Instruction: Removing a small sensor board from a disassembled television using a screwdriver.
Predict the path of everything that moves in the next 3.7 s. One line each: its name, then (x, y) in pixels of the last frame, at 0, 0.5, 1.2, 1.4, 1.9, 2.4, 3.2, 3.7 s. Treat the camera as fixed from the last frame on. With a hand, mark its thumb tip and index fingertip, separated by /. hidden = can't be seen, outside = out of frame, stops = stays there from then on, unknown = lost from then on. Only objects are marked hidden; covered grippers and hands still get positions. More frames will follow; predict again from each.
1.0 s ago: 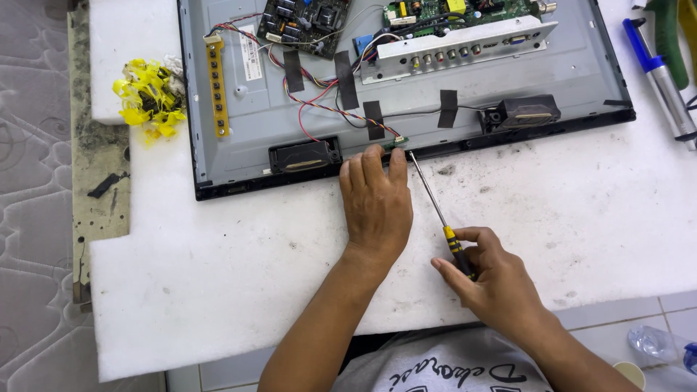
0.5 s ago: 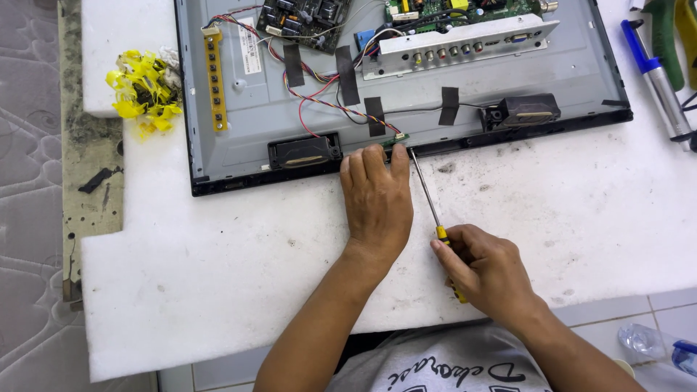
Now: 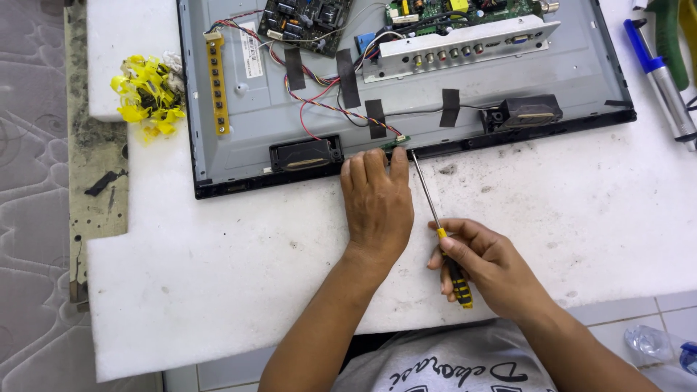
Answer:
yellow and black screwdriver: (440, 230) (443, 230) (452, 241) (456, 247) (453, 224) (448, 225) (439, 229) (438, 230)
left hand: (390, 168)/(398, 152) (387, 173)/(398, 150) (392, 173)/(398, 151) (392, 171)/(396, 151) (397, 175)/(398, 154) (397, 174)/(398, 153) (434, 186)/(415, 207) (403, 160)/(404, 144)
right hand: (443, 243)/(429, 231) (437, 231)/(430, 229) (448, 265)/(443, 222) (455, 267)/(451, 242) (451, 229)/(455, 220) (447, 232)/(449, 221) (437, 250)/(454, 219) (439, 285)/(456, 252)

